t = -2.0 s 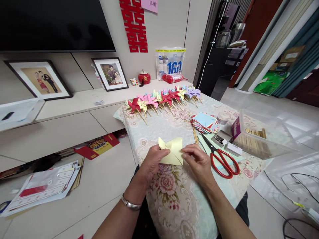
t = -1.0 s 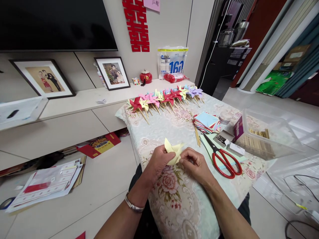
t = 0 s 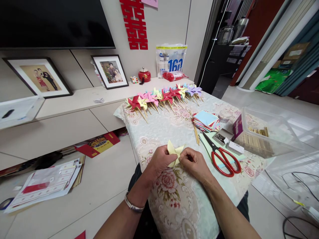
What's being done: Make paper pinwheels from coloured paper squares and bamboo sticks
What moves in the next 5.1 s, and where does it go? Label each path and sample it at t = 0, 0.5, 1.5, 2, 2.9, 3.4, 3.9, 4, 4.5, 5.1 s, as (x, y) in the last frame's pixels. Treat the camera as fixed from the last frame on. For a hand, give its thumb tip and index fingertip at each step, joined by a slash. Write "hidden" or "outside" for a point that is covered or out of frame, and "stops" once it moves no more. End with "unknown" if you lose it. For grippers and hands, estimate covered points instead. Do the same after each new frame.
yellow paper pinwheel: (175, 152) (176, 152) (176, 159) (177, 163) (180, 157) (182, 154) (181, 154) (181, 154) (181, 154) (175, 153)
left hand: (177, 158)/(177, 155) (179, 158)/(178, 156) (174, 161)/(175, 161) (174, 165)/(175, 165) (177, 158)/(179, 150) (187, 158)/(187, 152) (185, 158)/(186, 153) (184, 158)/(186, 154) (185, 158)/(186, 154) (177, 155)/(178, 151)
right hand: (181, 159)/(182, 161) (181, 159)/(182, 162) (188, 151)/(187, 142) (179, 163)/(177, 142) (183, 158)/(185, 138) (184, 154)/(187, 137) (183, 155)/(184, 140) (182, 156)/(183, 141) (182, 156)/(183, 140) (182, 153)/(185, 139)

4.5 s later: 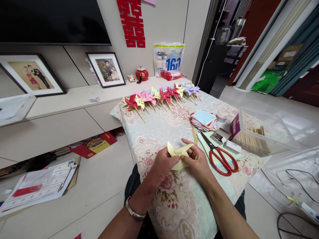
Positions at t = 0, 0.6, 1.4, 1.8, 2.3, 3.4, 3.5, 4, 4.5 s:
yellow paper pinwheel: (179, 154) (173, 153) (170, 151) (170, 151) (172, 152) stops
left hand: (183, 158)/(184, 154) (175, 155)/(176, 150) (173, 152)/(173, 149) (174, 154)/(174, 153) (177, 156)/(176, 155) stops
right hand: (180, 156)/(181, 140) (180, 153)/(183, 139) (179, 157)/(175, 152) (177, 159)/(175, 158) (179, 158)/(179, 162) stops

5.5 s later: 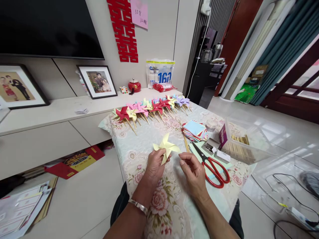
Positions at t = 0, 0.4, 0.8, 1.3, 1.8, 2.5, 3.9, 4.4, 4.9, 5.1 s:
right hand: (182, 161)/(180, 159) (208, 146)/(206, 147) (211, 146)/(209, 149) (211, 146)/(209, 149) (210, 146)/(208, 148) (212, 145)/(209, 147) (210, 143)/(211, 149) (212, 140)/(212, 145) (216, 159)/(213, 163) (216, 159)/(212, 163)

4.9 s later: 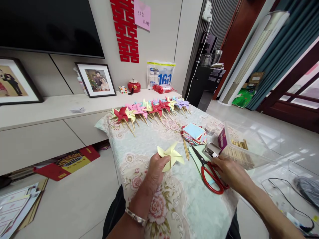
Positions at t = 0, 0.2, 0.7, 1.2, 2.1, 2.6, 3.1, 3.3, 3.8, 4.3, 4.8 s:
yellow paper pinwheel: (170, 155) (170, 155) (170, 156) (169, 155) (164, 154) stops
right hand: (216, 164)/(213, 168) (215, 164)/(211, 167) (215, 166)/(214, 171) (191, 155)/(196, 157) (178, 151)/(177, 149) (174, 154)/(173, 155) (169, 155)/(169, 158) stops

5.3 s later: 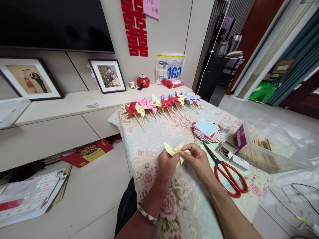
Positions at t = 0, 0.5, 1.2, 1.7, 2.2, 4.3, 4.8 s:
yellow paper pinwheel: (175, 151) (176, 151) (178, 151) (180, 152) (177, 151) (181, 155) (179, 153)
right hand: (180, 152)/(183, 151) (180, 151)/(183, 151) (181, 151)/(183, 151) (181, 152)/(185, 140) (183, 149)/(183, 142) (264, 129)/(269, 139) (247, 128)/(247, 130)

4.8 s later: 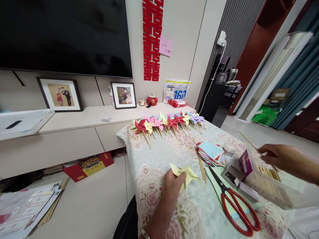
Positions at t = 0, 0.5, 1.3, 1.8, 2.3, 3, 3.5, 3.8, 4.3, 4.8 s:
yellow paper pinwheel: (185, 175) (181, 170) (186, 176) (195, 177) (187, 198) (187, 206) (191, 205) (193, 209) (200, 200) (206, 196)
bamboo stick: (250, 142) (186, 192) (184, 188) (183, 186) (182, 168) (180, 178) (178, 179) (178, 177) (175, 172) (182, 191)
left hand: (187, 172)/(184, 171) (183, 168)/(182, 167) (189, 179)/(187, 176) (176, 165)/(182, 170) (173, 165)/(181, 173) (178, 167)/(176, 164) (173, 164)/(171, 161) (170, 163)/(167, 161) (162, 162)/(161, 160) (182, 169)/(180, 167)
right hand: (251, 154)/(251, 156) (184, 189)/(187, 189) (188, 177)/(191, 180) (197, 177)/(191, 172) (190, 196)/(187, 195) (190, 204)/(186, 202) (194, 205)/(188, 202) (198, 208)/(192, 205) (204, 200)/(197, 195) (210, 195)/(208, 194)

